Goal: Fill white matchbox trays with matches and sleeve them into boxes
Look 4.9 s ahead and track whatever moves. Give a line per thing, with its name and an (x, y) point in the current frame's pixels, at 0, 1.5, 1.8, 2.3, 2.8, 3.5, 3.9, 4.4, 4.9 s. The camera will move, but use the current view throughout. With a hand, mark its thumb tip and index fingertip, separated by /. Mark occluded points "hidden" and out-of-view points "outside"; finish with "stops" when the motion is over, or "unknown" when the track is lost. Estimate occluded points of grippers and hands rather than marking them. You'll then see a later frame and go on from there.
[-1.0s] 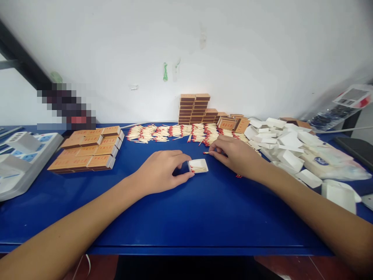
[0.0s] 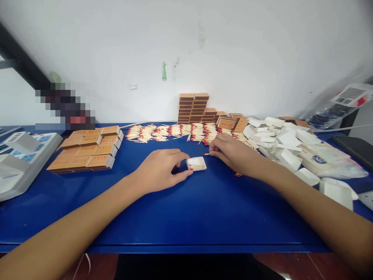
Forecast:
red-tipped wooden match: hidden hidden (211, 147) (211, 148) (199, 159) (196, 164) hidden hidden hidden
red-tipped wooden match: hidden hidden hidden hidden hidden hidden (210, 148) (211, 148) (201, 157)
right hand: (209, 151)/(213, 155) (222, 144)/(222, 145) (215, 146)/(212, 147) (214, 146)/(216, 150) (202, 157)/(204, 161) (202, 161)/(201, 164) (215, 147)/(214, 148) (213, 147)/(216, 151) (205, 155)/(208, 159)

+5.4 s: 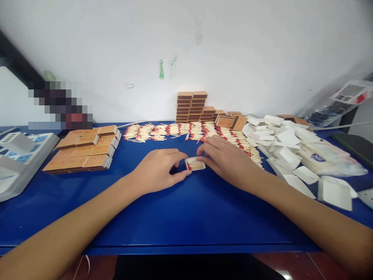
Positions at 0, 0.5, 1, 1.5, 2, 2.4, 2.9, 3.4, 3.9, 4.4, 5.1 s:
red-tipped wooden match: hidden (210, 147) (197, 156) hidden hidden hidden hidden hidden hidden hidden hidden
red-tipped wooden match: hidden hidden hidden hidden (208, 146) (208, 146) (207, 146) (200, 151) (193, 162) hidden hidden
right hand: (200, 155)/(200, 158) (212, 145)/(214, 149) (201, 154)/(203, 158) (201, 153)/(200, 156) (211, 145)/(211, 147) (211, 144)/(211, 148) (210, 145)/(212, 149) (205, 149)/(205, 154) (196, 160)/(197, 165) (212, 146)/(209, 146) (211, 145)/(209, 146)

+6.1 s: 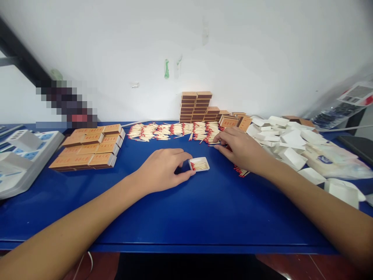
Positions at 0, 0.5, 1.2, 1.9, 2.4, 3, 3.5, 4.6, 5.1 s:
red-tipped wooden match: (213, 145) (211, 148) (201, 159) hidden hidden hidden hidden hidden hidden
red-tipped wooden match: hidden hidden hidden (213, 146) (214, 148) (201, 163) (200, 164) hidden hidden
right hand: (216, 145)/(215, 145) (215, 146)/(218, 150) (208, 155)/(208, 158) (217, 145)/(217, 148) (217, 146)/(221, 151) (203, 162)/(206, 167) (205, 162)/(207, 165) (215, 145)/(214, 145) (215, 146)/(214, 146)

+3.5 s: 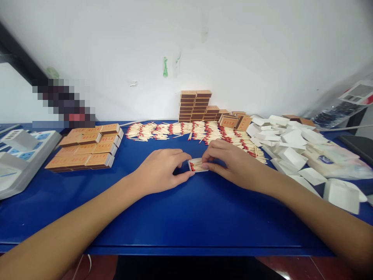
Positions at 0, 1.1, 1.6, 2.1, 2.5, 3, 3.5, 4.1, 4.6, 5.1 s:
red-tipped wooden match: hidden (211, 146) (212, 146) (208, 150) (197, 161) (198, 161) hidden hidden hidden hidden
red-tipped wooden match: hidden hidden hidden hidden hidden hidden hidden (211, 145) (200, 156) (198, 160)
right hand: (203, 162)/(206, 166) (214, 145)/(214, 145) (214, 146)/(214, 146) (211, 149)/(213, 153) (200, 159)/(201, 166) (206, 159)/(206, 163) (216, 143)/(214, 143) (215, 144)/(215, 147) (204, 154)/(206, 159) (201, 158)/(201, 164)

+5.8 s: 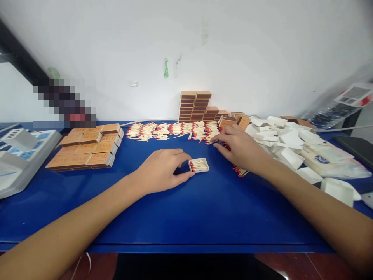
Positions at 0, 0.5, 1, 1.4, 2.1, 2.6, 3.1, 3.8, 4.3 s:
red-tipped wooden match: hidden (211, 146) (211, 146) (211, 147) (211, 146) (211, 147) (197, 161) hidden hidden
right hand: (215, 144)/(211, 143) (215, 145)/(215, 146) (213, 146)/(217, 149) (210, 146)/(213, 149) (212, 146)/(214, 148) (211, 147)/(214, 149) (195, 161)/(200, 163) (213, 144)/(212, 145) (212, 143)/(215, 147)

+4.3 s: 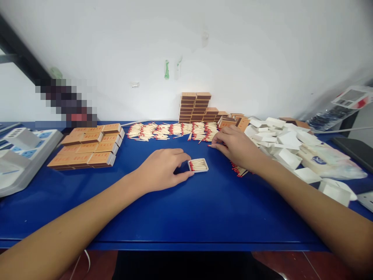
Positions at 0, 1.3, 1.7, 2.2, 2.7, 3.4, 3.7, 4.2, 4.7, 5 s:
red-tipped wooden match: hidden hidden (213, 143) (211, 144) (198, 158) hidden hidden hidden hidden hidden
red-tipped wooden match: hidden hidden hidden hidden hidden hidden hidden (210, 144) (204, 149) (196, 161)
right hand: (212, 143)/(214, 147) (214, 144)/(213, 144) (214, 143)/(213, 145) (212, 143)/(216, 147) (200, 158)/(204, 163) (204, 149)/(200, 147) (212, 143)/(209, 142) (212, 143)/(213, 147) (208, 147)/(210, 151) (198, 160)/(202, 164)

